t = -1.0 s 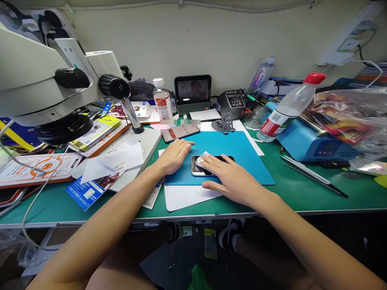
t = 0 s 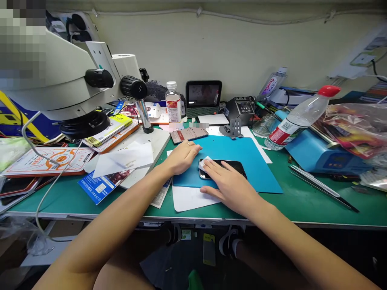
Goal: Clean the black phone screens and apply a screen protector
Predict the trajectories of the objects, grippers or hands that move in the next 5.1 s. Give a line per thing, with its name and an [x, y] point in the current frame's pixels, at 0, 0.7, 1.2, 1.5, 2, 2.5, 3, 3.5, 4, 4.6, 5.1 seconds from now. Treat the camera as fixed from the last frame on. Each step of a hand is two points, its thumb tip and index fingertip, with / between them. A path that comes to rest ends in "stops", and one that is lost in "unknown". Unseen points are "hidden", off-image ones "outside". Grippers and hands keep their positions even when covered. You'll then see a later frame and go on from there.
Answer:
white cleaning wipe: [205, 164] [209, 173] [207, 169] [209, 171] [239, 180] [237, 174] [230, 167] [231, 166] [230, 164] [220, 165] [215, 164]
left hand: [199, 145]/[203, 152] [201, 147]/[207, 153] [203, 150]/[208, 153] [201, 150]/[206, 154] [203, 154]/[206, 156] [210, 176]/[209, 159] [210, 185]/[213, 160] [211, 183]/[212, 159] [212, 185]/[213, 159] [212, 184]/[214, 158] [213, 177]/[212, 145]
right hand: [201, 189]/[201, 165] [198, 203]/[203, 171] [192, 195]/[203, 168] [195, 197]/[205, 169] [225, 202]/[230, 175] [224, 195]/[233, 173] [225, 180]/[226, 167] [224, 186]/[227, 166] [221, 187]/[225, 163] [209, 189]/[213, 165] [207, 189]/[212, 166]

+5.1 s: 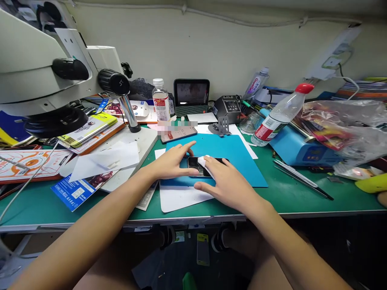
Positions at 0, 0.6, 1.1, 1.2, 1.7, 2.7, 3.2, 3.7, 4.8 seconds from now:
white cleaning wipe: [203, 161] [211, 168] [208, 170] [199, 163] [201, 168] [205, 170] [207, 170] [199, 169] [195, 164]
left hand: [201, 173]/[200, 142] [200, 166]/[199, 143] [184, 156]/[196, 152] [181, 155]/[194, 151] [190, 151]/[194, 149] [192, 151]/[196, 150] [192, 151]/[196, 150] [191, 149]/[195, 149] [188, 146]/[193, 147]
right hand: [195, 187]/[201, 163] [201, 197]/[205, 166] [197, 200]/[202, 170] [190, 191]/[199, 171] [195, 192]/[198, 165] unknown

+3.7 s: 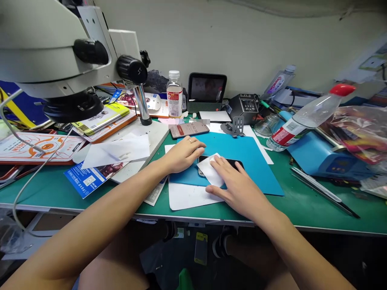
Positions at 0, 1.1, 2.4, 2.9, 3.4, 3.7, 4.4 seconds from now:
white cleaning wipe: [210, 169] [207, 164] [200, 166] [200, 170] [215, 160] [221, 160] [247, 160]
left hand: [204, 148]/[207, 149] [201, 145]/[205, 145] [202, 144]/[205, 147] [203, 145]/[205, 148] [220, 172]/[218, 166] [231, 188]/[222, 166] [266, 188]/[246, 167]
right hand: [205, 187]/[209, 162] [198, 186]/[201, 162] [200, 180]/[201, 160] [199, 184]/[200, 163] [189, 195]/[204, 160] [213, 191]/[213, 164] [236, 192]/[234, 163]

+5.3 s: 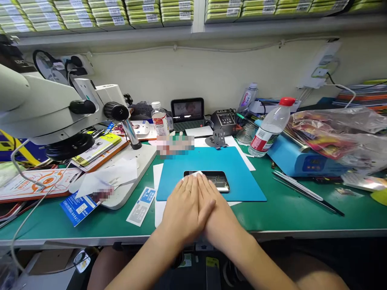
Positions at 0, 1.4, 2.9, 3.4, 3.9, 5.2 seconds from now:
white cleaning wipe: [197, 174] [210, 174] [199, 163] [217, 172] [205, 179] [180, 167]
left hand: [211, 193]/[198, 172] [242, 195]/[221, 171] [211, 178]/[200, 165] [239, 197]/[218, 174] [215, 196]/[197, 174] [175, 169]/[176, 170]
right hand: [192, 198]/[188, 173] [215, 198]/[211, 176] [196, 190]/[197, 165] [219, 202]/[214, 176] [223, 189]/[220, 173] [237, 196]/[232, 188]

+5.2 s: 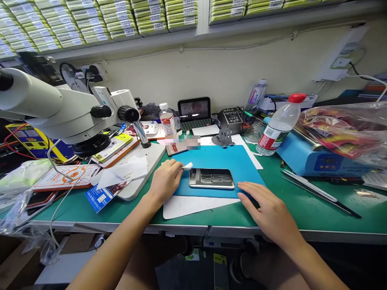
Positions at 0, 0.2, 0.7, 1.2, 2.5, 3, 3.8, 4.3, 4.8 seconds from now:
black smartphone: [211, 178] [211, 178] [211, 178] [200, 170] [191, 151] [192, 154] [192, 157] stops
left hand: [182, 167]/[183, 169] [184, 169]/[181, 175] [191, 179]/[189, 163] [202, 184]/[200, 162] [210, 182]/[207, 152] [211, 187]/[208, 153] stops
right hand: [241, 195]/[236, 187] [240, 194]/[236, 186] [239, 193]/[235, 183] [203, 190]/[199, 170] [204, 181]/[201, 153] [202, 195]/[202, 153] [202, 196]/[203, 155] stops

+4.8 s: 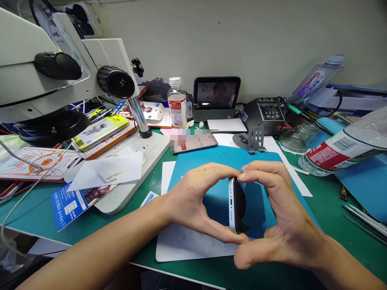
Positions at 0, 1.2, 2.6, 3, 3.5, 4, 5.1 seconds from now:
black smartphone: [238, 205] [234, 205] [238, 211] [270, 235] [276, 263] [254, 255] [254, 255]
white cleaning wipe: hidden hidden hidden hidden [189, 194] [183, 193] [252, 273]
clear screen protector: hidden [242, 203] [268, 202] [383, 166] [284, 183] [273, 186] [273, 186]
left hand: [247, 247]/[251, 180] [248, 247]/[250, 177] [241, 236]/[243, 178] [223, 215]/[220, 176] [210, 218]/[209, 175] [186, 186]/[179, 189] outside/[240, 227]
right hand: [230, 265]/[240, 178] [232, 259]/[242, 176] [247, 222]/[278, 168] [341, 161]/[355, 122] [296, 204]/[312, 167] [303, 198]/[310, 168] [268, 289]/[237, 219]

